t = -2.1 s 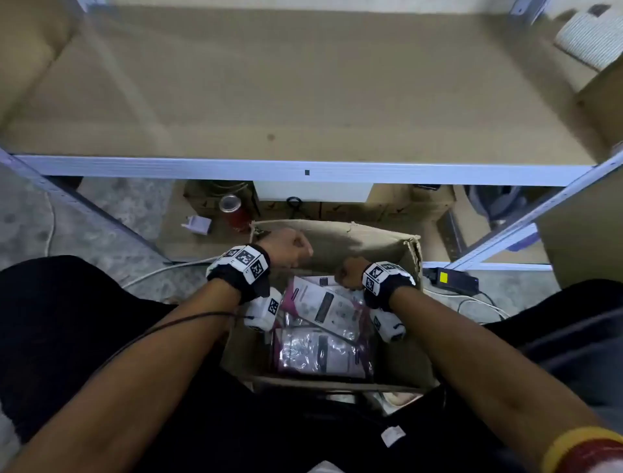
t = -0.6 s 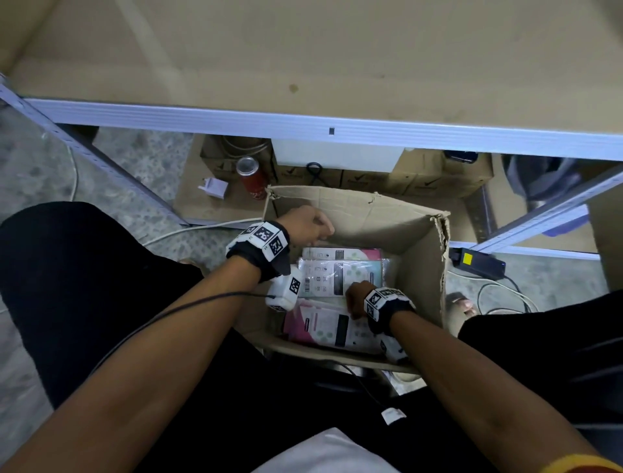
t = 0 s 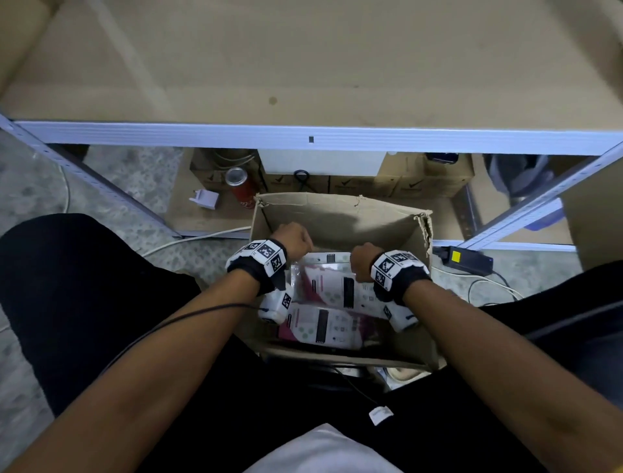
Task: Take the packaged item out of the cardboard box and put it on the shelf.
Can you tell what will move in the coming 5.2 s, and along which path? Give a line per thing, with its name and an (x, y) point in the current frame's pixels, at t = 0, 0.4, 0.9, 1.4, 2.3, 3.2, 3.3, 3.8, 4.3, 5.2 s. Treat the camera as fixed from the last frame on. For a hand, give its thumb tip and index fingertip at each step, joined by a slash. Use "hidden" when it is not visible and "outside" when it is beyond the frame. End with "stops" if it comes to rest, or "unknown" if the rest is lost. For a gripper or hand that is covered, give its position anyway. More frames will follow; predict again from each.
pink and white packet: (339, 289) (361, 237) (373, 226) (365, 227) (356, 224) (354, 250) (353, 251) (401, 167) (381, 65) (212, 7)
pink and white packet: (323, 327) (323, 327) (323, 327) (323, 327) (340, 297) (335, 292) (336, 289) (309, 208) (267, 58) (159, 15)
left hand: (304, 243)/(310, 251) (313, 271)/(307, 271) (314, 313)/(322, 293) (314, 310)/(326, 292) (323, 272)/(322, 267) (323, 267)/(329, 267) (319, 259)/(327, 264) (287, 168)/(293, 169) (220, 59)/(227, 68) (123, 9)/(117, 11)
right hand: (357, 273)/(359, 270) (374, 226)/(371, 220) (380, 217)/(372, 215) (376, 220)/(365, 219) (370, 216)/(361, 212) (377, 225)/(369, 219) (382, 221)/(373, 219) (447, 149)/(443, 137) (411, 78)/(418, 75) (241, 19)/(248, 24)

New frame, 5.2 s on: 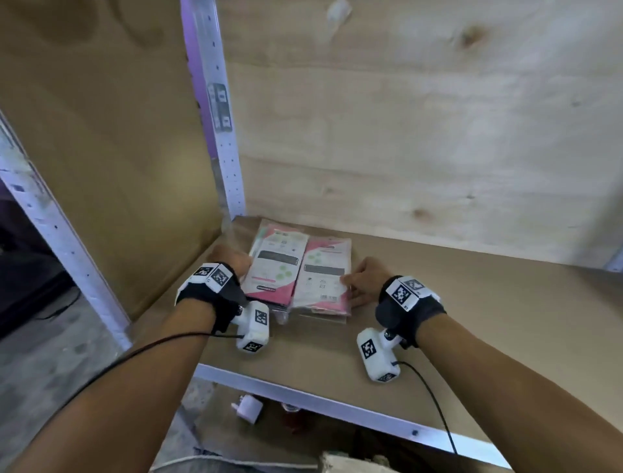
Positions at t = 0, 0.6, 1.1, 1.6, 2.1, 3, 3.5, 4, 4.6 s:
pink and white packet: (323, 275) (296, 263) stops
pink and white packet: (275, 263) (253, 251) stops
left hand: (253, 259)/(247, 258) (235, 243)/(230, 250) (348, 337)/(353, 349) outside outside outside outside outside outside
right hand: (342, 282)/(346, 286) (324, 262)/(325, 261) (459, 397)/(452, 390) outside outside outside outside outside outside

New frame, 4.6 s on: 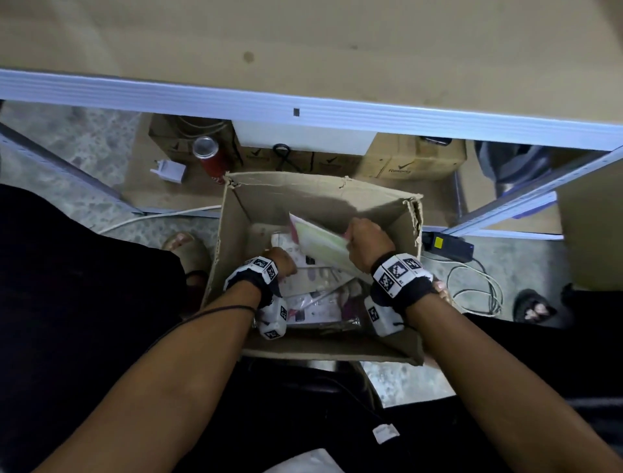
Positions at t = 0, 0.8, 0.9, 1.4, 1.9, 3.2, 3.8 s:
pale green insole packet: (326, 247) (338, 234) (338, 235) (337, 242) (332, 244) (329, 249) (361, 223)
pink and white packet: (304, 253) (308, 250) (309, 251) (305, 266) (304, 292) (306, 297) (319, 270)
left hand: (293, 268)/(290, 267) (297, 249)/(294, 228) (298, 253)/(294, 230) (286, 257)/(285, 253) (281, 272)/(280, 264) (284, 282)/(289, 279) (280, 221)/(298, 234)
right hand: (354, 244)/(350, 237) (365, 240)/(367, 232) (366, 240)/(368, 233) (364, 245)/(364, 237) (359, 246)/(357, 241) (361, 249)/(357, 231) (412, 181)/(387, 173)

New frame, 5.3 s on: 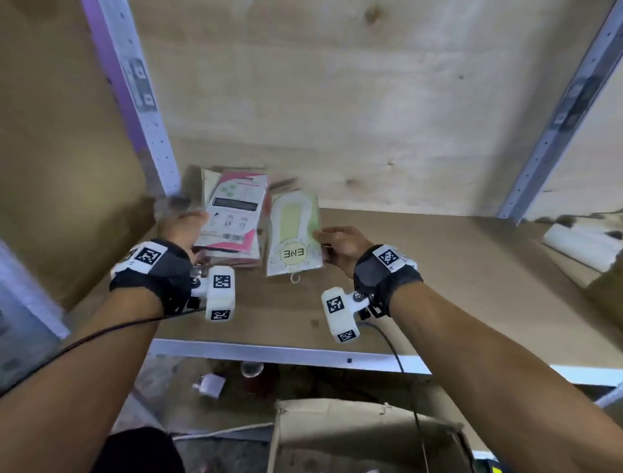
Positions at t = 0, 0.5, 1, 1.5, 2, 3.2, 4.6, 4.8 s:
pale green insole packet: (294, 232) (246, 229) (246, 233) (246, 233) (246, 233) hidden hidden hidden
pink and white packet: (234, 210) (197, 224) (197, 223) (192, 250) (192, 250) hidden hidden hidden
left hand: (210, 216)/(211, 220) (174, 226)/(170, 229) (195, 223)/(184, 219) (291, 344)/(288, 364) outside outside outside outside
right hand: (315, 239)/(313, 237) (261, 232)/(269, 237) (281, 246)/(282, 253) (381, 414)/(381, 415) outside outside outside outside

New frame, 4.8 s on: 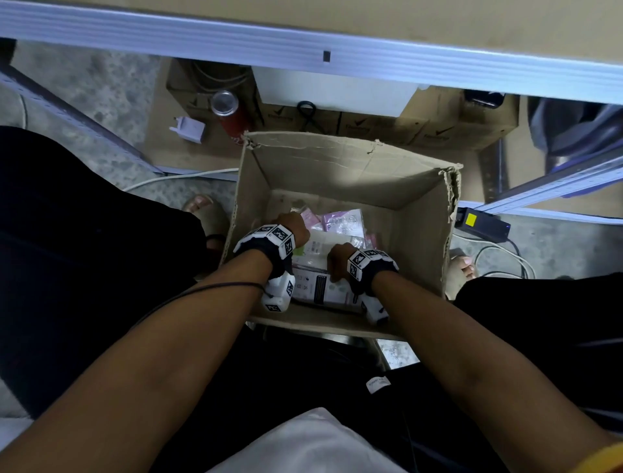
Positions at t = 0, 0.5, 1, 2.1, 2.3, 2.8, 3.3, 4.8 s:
white packet with green label: (322, 248) (322, 248) (322, 248) (322, 248) (322, 248) (322, 248) (344, 251) (294, 165)
bunch of pink and white packets: (321, 288) (326, 291) (326, 292) (332, 298) (330, 296) (330, 297) (329, 297) (398, 211)
left hand: (301, 232)/(297, 234) (305, 239)/(311, 225) (315, 244)/(314, 235) (307, 254)/(309, 241) (323, 247)/(329, 239) (360, 233)/(362, 238) (324, 234)/(328, 231) (321, 84)/(300, 56)
right hand: (335, 282)/(334, 270) (344, 282)/(345, 268) (343, 290)/(345, 278) (349, 297)/(351, 281) (348, 297)/(350, 281) (347, 297)/(349, 275) (350, 290)/(348, 269) (456, 161)/(454, 130)

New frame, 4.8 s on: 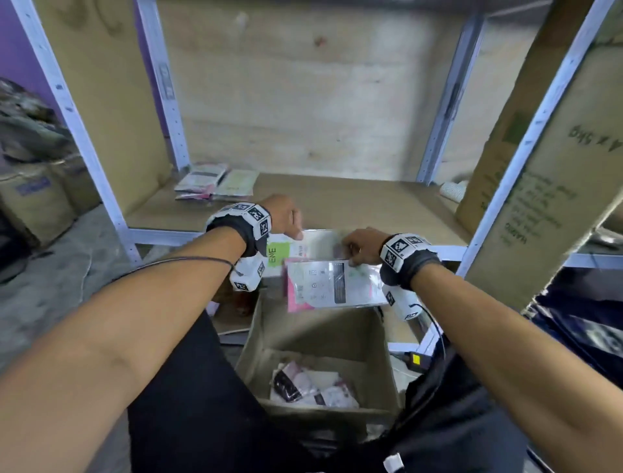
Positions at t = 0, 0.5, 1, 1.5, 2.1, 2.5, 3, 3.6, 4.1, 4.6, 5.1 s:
white packet with green label: (297, 251) (286, 167) (248, 167) (207, 167) (201, 176) (198, 173) (198, 173) (198, 173) hidden hidden hidden
bunch of pink and white packets: (336, 284) (351, 218) (309, 182) (254, 166) (235, 174) (237, 176) (237, 176) (237, 176) hidden hidden hidden
pink and white packet: (329, 397) (329, 397) (329, 397) (329, 397) (329, 397) (329, 397) (329, 397) (329, 397) (329, 397) (329, 397) (306, 381)
left hand: (302, 239)/(296, 233) (270, 158)/(264, 159) (235, 164)/(233, 165) (193, 161)/(190, 163) (187, 161)/(180, 173) (221, 174)/(220, 173) (291, 263)/(288, 273) (308, 335)/(303, 345) (295, 361)/(289, 368) (290, 366)/(290, 368) (287, 364)/(281, 371)
right hand: (351, 263)/(348, 255) (370, 209)/(373, 206) (323, 182)/(323, 183) (265, 168)/(266, 167) (250, 170)/(257, 179) (271, 204)/(275, 209) (325, 283)/(326, 285) (330, 340)/(327, 347) (322, 372)/(322, 375) (327, 387)/(319, 383) (318, 378)/(319, 378)

